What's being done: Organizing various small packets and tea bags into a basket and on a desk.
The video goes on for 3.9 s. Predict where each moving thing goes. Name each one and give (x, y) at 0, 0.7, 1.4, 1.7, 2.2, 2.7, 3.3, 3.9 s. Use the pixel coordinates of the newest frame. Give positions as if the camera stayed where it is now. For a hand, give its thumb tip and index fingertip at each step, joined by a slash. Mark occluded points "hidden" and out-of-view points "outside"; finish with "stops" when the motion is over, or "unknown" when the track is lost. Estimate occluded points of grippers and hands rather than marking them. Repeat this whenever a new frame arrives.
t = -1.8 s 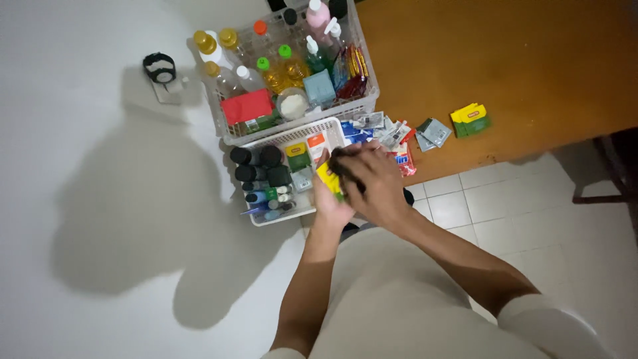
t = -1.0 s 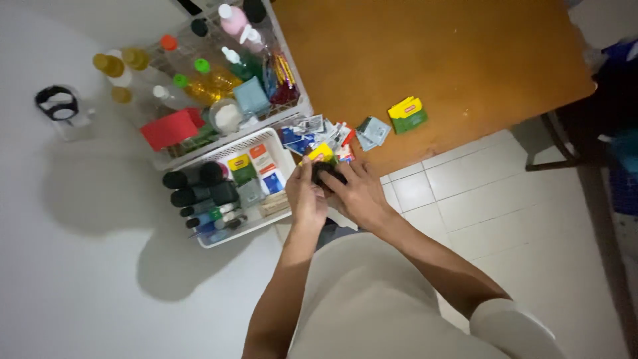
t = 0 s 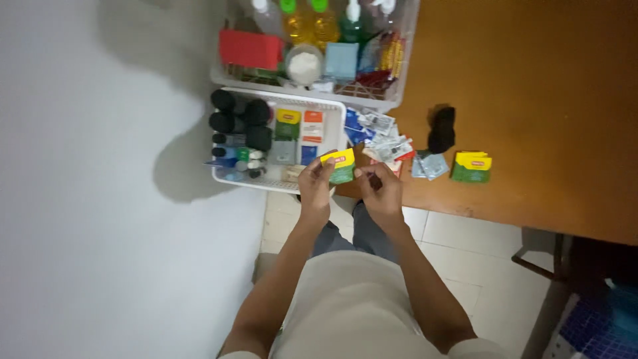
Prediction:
black cloth: (442, 130) (442, 130) (442, 130) (442, 130) (442, 130) (442, 130) (450, 125) (382, 174)
yellow and green tea bag: (339, 167) (284, 132) (281, 127) stops
yellow and green tea bag: (472, 168) (472, 168) (472, 168) (472, 168) (462, 166) (473, 165) (417, 160) (365, 155)
left hand: (332, 160)/(337, 152) (248, 179)/(252, 167) (260, 179)/(264, 167) (317, 176)/(322, 167) (412, 190)/(416, 181) (432, 176)/(429, 167) (427, 156)/(425, 151) (369, 160)/(379, 152)
right hand: (357, 173)/(360, 174) (290, 137)/(293, 138) (298, 145)/(301, 141) (373, 169)/(378, 162) (460, 172)/(488, 168) (492, 175)/(492, 179) (448, 138)/(466, 119) (383, 183)/(390, 165)

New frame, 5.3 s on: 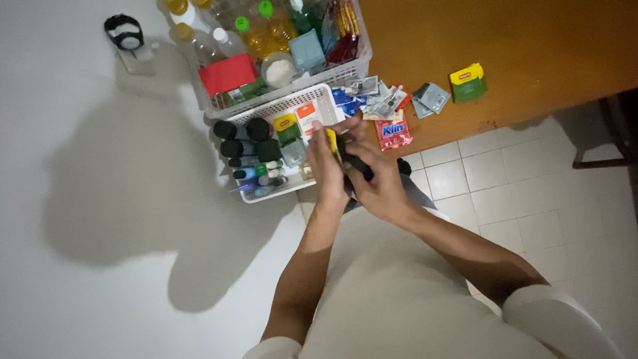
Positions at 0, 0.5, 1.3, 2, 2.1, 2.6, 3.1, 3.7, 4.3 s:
black cloth: (353, 163) (373, 124) (433, 44) (422, 52) stops
yellow and green tea bag: (333, 144) (365, 101) (382, 103) (300, 132) (293, 126) (279, 123) stops
left hand: (315, 123)/(344, 120) (345, 105)/(359, 100) (364, 98)/(375, 100) (275, 145)/(277, 138) (271, 153)/(269, 146) (256, 169)/(260, 163) (271, 167)/(272, 161) (393, 120)/(393, 114) (436, 107)/(434, 101)
right hand: (357, 165)/(351, 143) (385, 141)/(375, 117) (436, 51)/(443, 31) (315, 130)/(315, 130) (304, 127)/(309, 129) (286, 123)/(293, 123) (289, 127)/(291, 125) (445, 98)/(454, 92) (476, 77)/(489, 72)

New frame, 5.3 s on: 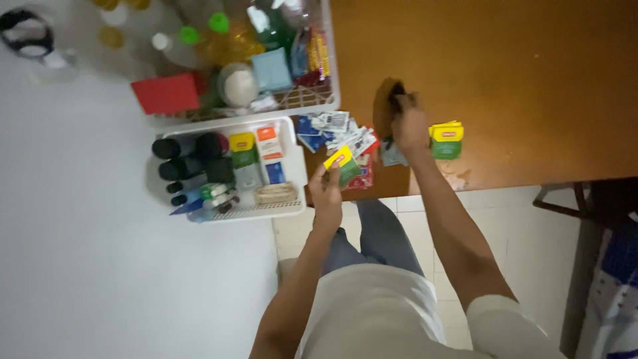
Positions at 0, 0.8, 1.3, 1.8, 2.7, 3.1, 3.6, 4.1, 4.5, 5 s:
black cloth: (397, 98) (305, 164) (280, 202) (280, 221) (376, 129) (393, 102) (390, 107) stops
yellow and green tea bag: (343, 166) (295, 190) (270, 209) (275, 189) (336, 157) (323, 167) (258, 186) (233, 155) (240, 150) (242, 149)
left hand: (334, 166)/(340, 158) (280, 190)/(292, 182) (262, 195)/(296, 185) (262, 186)/(284, 180) (322, 156)/(330, 153) (310, 164)/(316, 163) (234, 189)/(247, 184) (195, 222)/(199, 210) (189, 225)/(195, 213) (261, 195)/(265, 183)
right hand: (400, 113)/(399, 94) (311, 195)/(299, 168) (277, 221)/(269, 202) (283, 248)/(269, 233) (378, 155)/(377, 136) (387, 111)/(402, 90) (268, 192)/(271, 191) (238, 161)/(245, 161) (245, 155)/(251, 155) (311, 179)/(314, 173)

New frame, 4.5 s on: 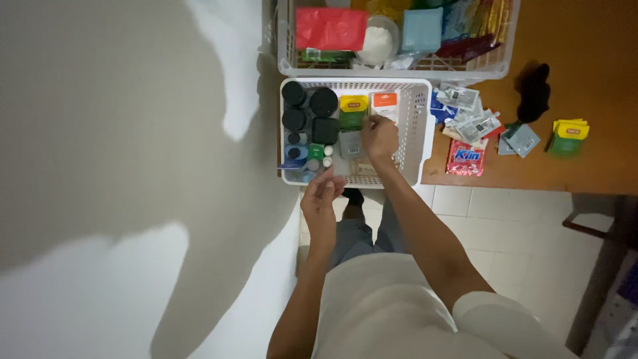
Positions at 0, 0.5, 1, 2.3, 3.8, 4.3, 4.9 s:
black cloth: (533, 94) (533, 94) (533, 94) (540, 84) (477, 177) (545, 112) (534, 120)
yellow and green tea bag: (568, 139) (568, 139) (563, 137) (495, 141) (470, 158) (474, 164) (425, 159)
left hand: (330, 183)/(333, 170) (416, 162)/(417, 149) (548, 157)/(545, 148) (515, 136)/(511, 131) (491, 161)/(503, 148) (490, 158)/(490, 156) (430, 159)/(433, 153)
right hand: (366, 118)/(369, 119) (470, 152)/(473, 146) (577, 139)/(599, 136) (549, 109)/(561, 78) (495, 187)/(497, 174) (553, 129)/(556, 113) (454, 171)/(453, 174)

